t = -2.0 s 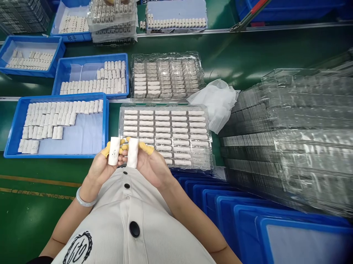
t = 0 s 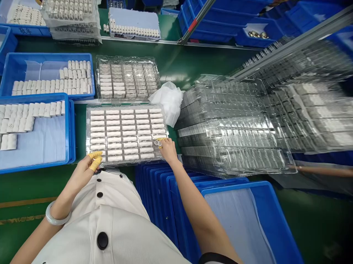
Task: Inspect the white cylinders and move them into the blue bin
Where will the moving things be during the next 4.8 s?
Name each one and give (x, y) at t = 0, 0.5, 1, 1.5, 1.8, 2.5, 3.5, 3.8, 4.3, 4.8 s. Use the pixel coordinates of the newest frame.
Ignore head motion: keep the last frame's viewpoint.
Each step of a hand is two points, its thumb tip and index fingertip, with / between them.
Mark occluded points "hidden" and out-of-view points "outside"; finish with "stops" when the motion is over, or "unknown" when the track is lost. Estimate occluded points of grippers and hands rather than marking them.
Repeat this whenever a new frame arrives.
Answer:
white cylinder: (5, 142) (5, 142) (1, 138) (31, 139) (60, 155) (56, 163) (69, 155) (71, 154) (70, 155) (61, 160)
white cylinder: (12, 142) (12, 142) (12, 137) (42, 139) (71, 155) (66, 162) (85, 155) (86, 154) (86, 154) (81, 159)
left hand: (102, 160)/(103, 155) (89, 153)/(90, 149) (14, 134)/(8, 135) (45, 140)/(50, 138) (72, 150)/(82, 149) (73, 163)/(75, 150) (69, 149)/(74, 147) (69, 149)/(74, 147) (69, 150)/(74, 147) (67, 147)/(83, 147)
right hand: (158, 144)/(158, 142) (161, 152)/(159, 142) (144, 156)/(144, 147) (105, 154)/(105, 145) (76, 153)/(75, 148) (82, 162)/(72, 151) (93, 147)/(90, 148) (94, 146)/(91, 147) (94, 147)/(88, 148) (88, 154)/(86, 152)

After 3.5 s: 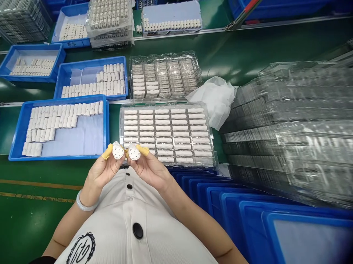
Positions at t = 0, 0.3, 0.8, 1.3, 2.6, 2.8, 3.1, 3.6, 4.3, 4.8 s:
white cylinder: (134, 153) (135, 152) (135, 152) (140, 157) (135, 161) (137, 160) (138, 159) (140, 161) (140, 156) (146, 154)
left hand: (111, 146)/(117, 144) (111, 146)/(117, 144) (111, 146)/(117, 144) (113, 144)/(127, 145) (112, 144)/(126, 149) (112, 144)/(126, 144) (112, 144)/(125, 144) (116, 145)/(126, 150) (114, 143)/(125, 144) (118, 144)/(126, 146)
right hand: (134, 145)/(132, 146) (135, 145)/(132, 146) (135, 146)/(129, 146) (137, 152)/(132, 150) (140, 144)/(128, 145) (142, 143)/(127, 141) (141, 146)/(130, 138) (142, 146)/(131, 147) (139, 147)/(133, 145) (138, 148)/(138, 142)

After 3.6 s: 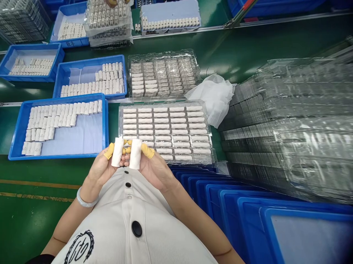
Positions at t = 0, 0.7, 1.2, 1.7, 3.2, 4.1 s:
white cylinder: (117, 152) (116, 148) (119, 149) (147, 154) (213, 162) (213, 162)
white cylinder: (135, 154) (134, 152) (138, 152) (154, 159) (225, 124) outside
thin white foam sheet: (213, 98) (213, 98) (213, 98) (213, 98) (222, 99) (292, 65)
left hand: (115, 142)/(125, 147) (113, 140)/(124, 142) (117, 142)/(125, 143) (139, 151)/(139, 145) (156, 158)/(149, 154) (160, 157)/(155, 154)
right hand: (140, 142)/(129, 144) (137, 144)/(131, 142) (136, 145)/(136, 139) (146, 153)/(145, 147) (218, 118)/(220, 117) outside

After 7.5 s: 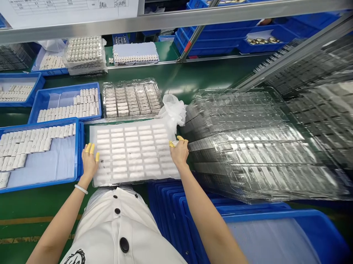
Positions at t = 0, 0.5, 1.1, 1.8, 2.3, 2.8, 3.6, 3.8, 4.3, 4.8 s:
white cylinder: (175, 144) (176, 152) (240, 198) hidden hidden (268, 175) (175, 137) (164, 144) (127, 166) (113, 170)
clear plastic tray: (262, 143) (262, 143) (292, 155) outside outside (176, 167) (139, 154) (140, 155) (137, 151) (137, 151)
left hand: (97, 153)/(94, 145) (109, 162)/(110, 153) (144, 160)/(147, 154) (195, 157)/(192, 146) (200, 153)/(195, 147) (106, 156)/(105, 152) (100, 153)/(97, 152) (99, 153)/(96, 151) (81, 127)/(79, 126) (83, 126)/(82, 128)
right hand: (171, 143)/(176, 140) (173, 150)/(177, 148) (243, 200)/(240, 188) unknown

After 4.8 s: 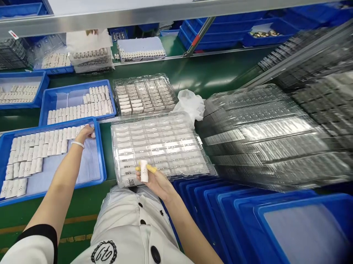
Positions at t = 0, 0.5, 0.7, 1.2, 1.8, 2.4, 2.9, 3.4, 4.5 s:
white cylinder: (144, 171) (143, 163) (149, 167) (163, 173) (159, 202) (169, 179) (159, 174) (158, 172) (166, 177)
white cylinder: (88, 131) (110, 157) (137, 169) (155, 174) (148, 186) (152, 185) (145, 176) (143, 175) (149, 180)
left hand: (97, 127)/(96, 128) (110, 153)/(112, 149) (135, 174)/(135, 165) (147, 176)/(149, 164) (146, 180)/(149, 169) (141, 173)/(143, 171) (130, 173)/(140, 168) (129, 172)/(140, 165) (133, 167)/(150, 170)
right hand: (145, 165)/(142, 165) (141, 170)/(139, 161) (148, 171)/(144, 158) (161, 174)/(156, 162) (163, 200)/(153, 193) (167, 169)/(160, 172) (156, 164)/(152, 170) (155, 164)/(149, 169) (169, 159)/(153, 163)

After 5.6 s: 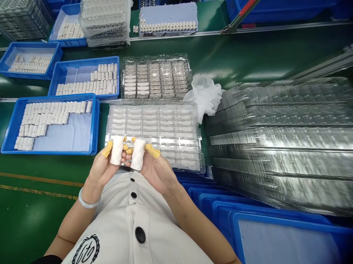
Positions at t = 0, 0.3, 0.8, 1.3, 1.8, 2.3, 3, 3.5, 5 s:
white cylinder: (138, 155) (141, 155) (157, 157) (142, 153) (118, 152) (112, 145) (115, 138) (121, 149) (109, 164)
white cylinder: (117, 150) (121, 150) (133, 156) (119, 151) (101, 151) (94, 150) (99, 148) (100, 152) (98, 154)
left hand: (112, 141)/(125, 143) (117, 142)/(127, 143) (130, 145)/(139, 145) (115, 142)/(126, 142) (96, 142)/(107, 142) (100, 157)/(104, 147) (101, 144)/(107, 144) (101, 147)/(109, 138) (99, 153)/(102, 138)
right hand: (144, 140)/(131, 140) (145, 144)/(134, 141) (158, 147)/(149, 147) (147, 143)/(138, 142) (113, 147)/(115, 143) (100, 143)/(108, 137) (105, 137)/(110, 128) (111, 146)/(112, 141) (103, 159)/(98, 151)

